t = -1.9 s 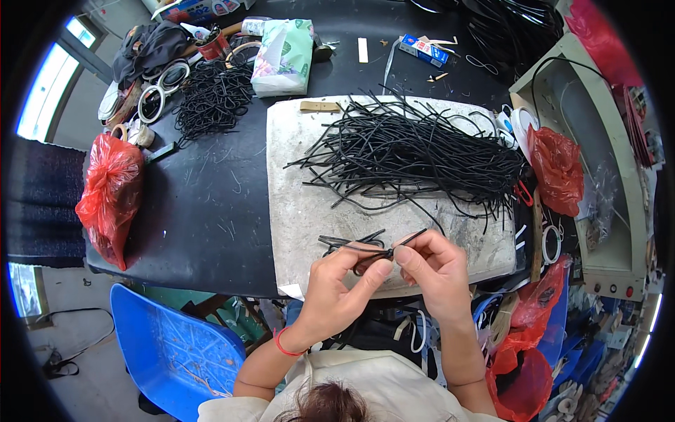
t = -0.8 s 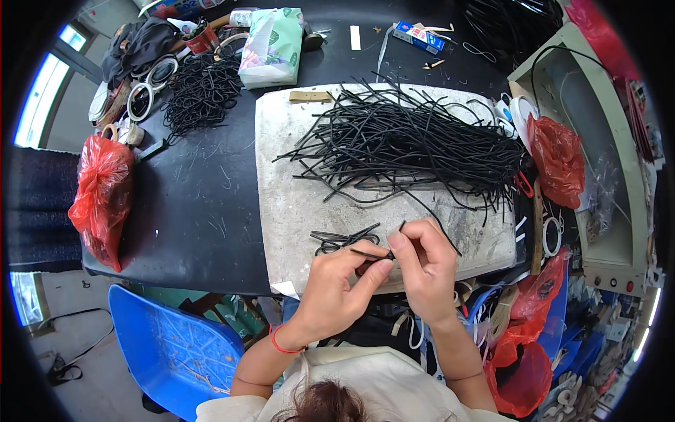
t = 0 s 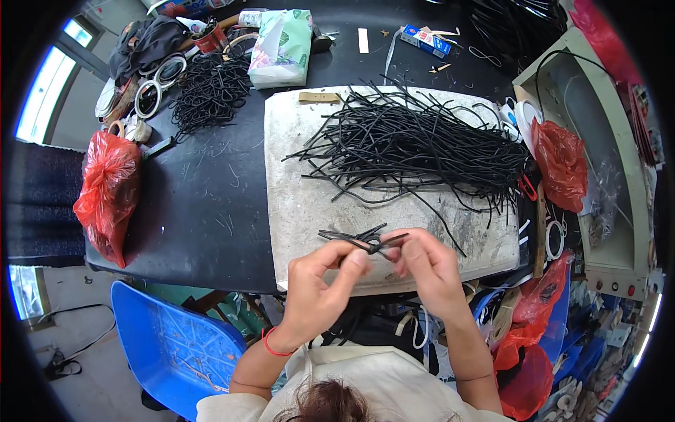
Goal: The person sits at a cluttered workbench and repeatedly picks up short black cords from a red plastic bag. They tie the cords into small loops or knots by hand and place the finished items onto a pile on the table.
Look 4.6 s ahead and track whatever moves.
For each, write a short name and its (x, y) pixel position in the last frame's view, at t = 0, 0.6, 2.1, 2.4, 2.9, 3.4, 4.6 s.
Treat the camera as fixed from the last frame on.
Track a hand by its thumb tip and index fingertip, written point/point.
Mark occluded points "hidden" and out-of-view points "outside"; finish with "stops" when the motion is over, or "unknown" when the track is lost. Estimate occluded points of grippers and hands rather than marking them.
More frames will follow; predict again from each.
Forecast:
black cord tied in a bow: (377, 248) (360, 242) hidden hidden hidden hidden hidden
short black cord: (437, 214) hidden (380, 212) (372, 230) (379, 230) (381, 232) (386, 249)
left hand: (359, 253)/(365, 253) (348, 254)/(339, 240) (377, 224)/(382, 209) (363, 219)/(374, 220) (377, 236)/(383, 233) (377, 240)/(383, 224) (377, 261)/(381, 248)
right hand: (395, 252)/(385, 241) (415, 210)/(416, 202) (395, 233)/(396, 217) (410, 238)/(410, 222) (420, 260)/(408, 238) (402, 255)/(390, 246) (392, 249)/(389, 239)

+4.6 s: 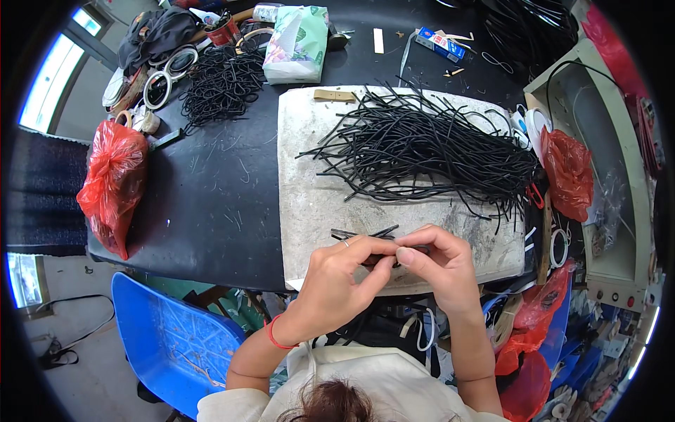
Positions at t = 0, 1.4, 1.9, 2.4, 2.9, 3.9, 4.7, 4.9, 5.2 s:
short black cord: (397, 251) (407, 271) (413, 267) (402, 249) (398, 245) (393, 239) (409, 252) (405, 254) (397, 244)
left hand: (388, 263)/(392, 250) (407, 282)/(405, 281) (406, 286)/(407, 270) (393, 260)/(395, 255) (391, 248)/(391, 249) (386, 241)/(395, 233) (402, 266)/(401, 252) (397, 264)/(397, 249) (390, 250)/(386, 251)
right hand: (403, 252)/(400, 241) (411, 254)/(414, 268) (420, 240)/(422, 257) (413, 252)/(410, 247) (408, 259)/(403, 251) (440, 225)/(423, 221) (414, 232)/(416, 228) (416, 231)/(415, 225) (404, 244)/(406, 247)

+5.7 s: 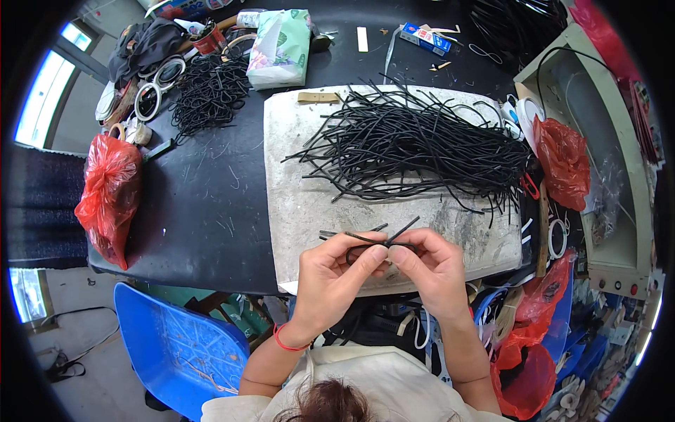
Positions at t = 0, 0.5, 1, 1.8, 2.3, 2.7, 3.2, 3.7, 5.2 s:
short black cord: (387, 243) (377, 241) (369, 250) hidden hidden hidden hidden hidden hidden
short black cord: hidden hidden hidden (375, 207) (373, 210) (379, 211) (355, 227) (393, 228) (384, 225)
left hand: (379, 251)/(381, 236) (370, 249)/(376, 244) (362, 262)/(367, 248) (356, 215)/(363, 199) (367, 218)/(380, 214) (376, 221)/(388, 204) (343, 207)/(358, 200) (383, 233)/(393, 236) (376, 232)/(374, 212)
right hand: (398, 251)/(393, 244) (407, 245)/(386, 245) (396, 250)/(391, 247) (392, 217)/(389, 198) (406, 209)/(408, 190) (399, 227)/(395, 212) (410, 231)/(411, 216) (404, 230)/(413, 223) (389, 241)/(395, 240)

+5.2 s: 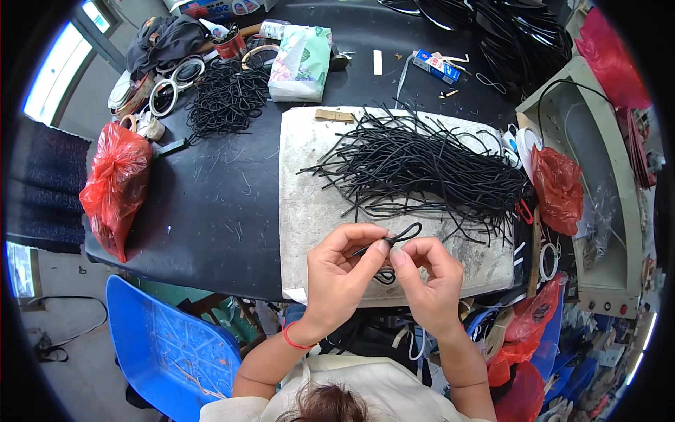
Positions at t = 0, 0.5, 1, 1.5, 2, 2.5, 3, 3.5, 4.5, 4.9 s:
short black cord: (390, 241) (387, 256) (403, 263) (392, 250) (391, 255) (388, 251) (393, 262) (399, 266) (372, 260) (380, 267)
left hand: (383, 247)/(382, 228) (388, 271)/(380, 236) (402, 275)/(400, 269) (390, 264)/(397, 260) (384, 260)/(386, 264) (385, 250)/(391, 243) (385, 261)/(390, 256) (395, 275)/(397, 269) (357, 261)/(367, 255) (372, 275)/(377, 261)
right hand: (394, 255)/(399, 255) (398, 246)/(399, 235) (413, 237)/(406, 239) (429, 232)/(424, 228) (399, 268)/(394, 257) (414, 252)/(414, 243) (414, 234)/(398, 239) (403, 252)/(408, 263) (407, 260)/(401, 257) (390, 259)/(392, 256)

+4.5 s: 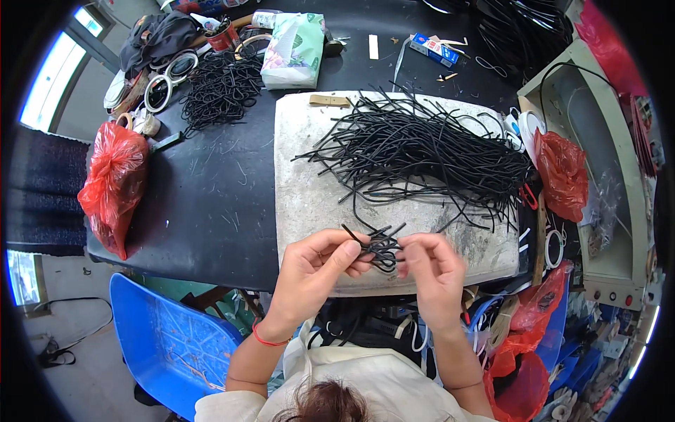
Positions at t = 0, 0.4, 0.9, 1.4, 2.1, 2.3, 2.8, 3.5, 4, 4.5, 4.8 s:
short black cord: (371, 247) (379, 254) (383, 262) (366, 249) hidden hidden hidden hidden hidden hidden hidden
short black cord: (355, 214) (355, 214) (355, 214) (355, 214) (355, 214) (359, 215) (371, 236) (371, 221) (372, 227) (348, 222) (379, 238)
small bunch of black cord bows: (371, 250) (371, 250) (371, 250) (371, 250) (372, 252) (355, 247) (248, 197) stops
left hand: (355, 248)/(366, 241) (372, 263)/(376, 248) (374, 274)/(374, 261) (343, 245)/(355, 246) (371, 270)/(377, 257) (345, 260)/(350, 246) (350, 241)/(360, 221) (365, 230)/(376, 222) (369, 237)/(381, 227) (348, 218)/(360, 214) (373, 242)/(378, 243)
right hand: (408, 247)/(402, 244) (389, 246)/(392, 242) (406, 236)/(398, 237) (400, 244)/(383, 245) (408, 249)/(413, 245) (399, 241)/(399, 232) (399, 245)/(400, 234) (397, 242)/(396, 228) (392, 245)/(388, 235) (399, 252)/(400, 238) (395, 246)/(398, 233)

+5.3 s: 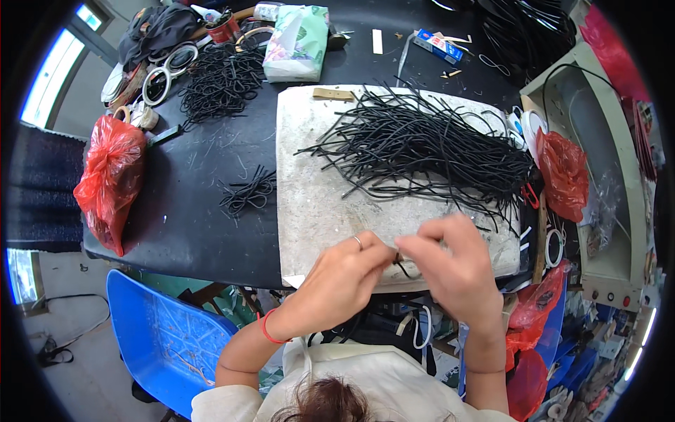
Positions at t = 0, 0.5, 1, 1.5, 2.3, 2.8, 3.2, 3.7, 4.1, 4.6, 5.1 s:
short black cord: (398, 257) (388, 231) (385, 230) (392, 254) (397, 256) (406, 247) (400, 229) (395, 232) (396, 245) (400, 248) (385, 233)
left hand: (382, 263)/(391, 254) (379, 240)/(385, 224) (380, 243)/(368, 223) (388, 270)/(384, 221) (390, 268)/(389, 261) (394, 275)/(394, 254) (393, 241)/(390, 224) (383, 235)/(379, 231) (388, 237)/(394, 233) (397, 251)/(404, 256) (378, 234)/(388, 227)
right hand: (421, 244)/(414, 233) (394, 262)/(387, 248) (389, 242)/(400, 232) (397, 231)/(396, 232) (401, 237)/(401, 251) (417, 214)/(411, 235) (422, 215)/(409, 216) (401, 249)/(395, 235) (420, 235)/(409, 220) (417, 224)/(406, 238) (431, 213)/(415, 203)

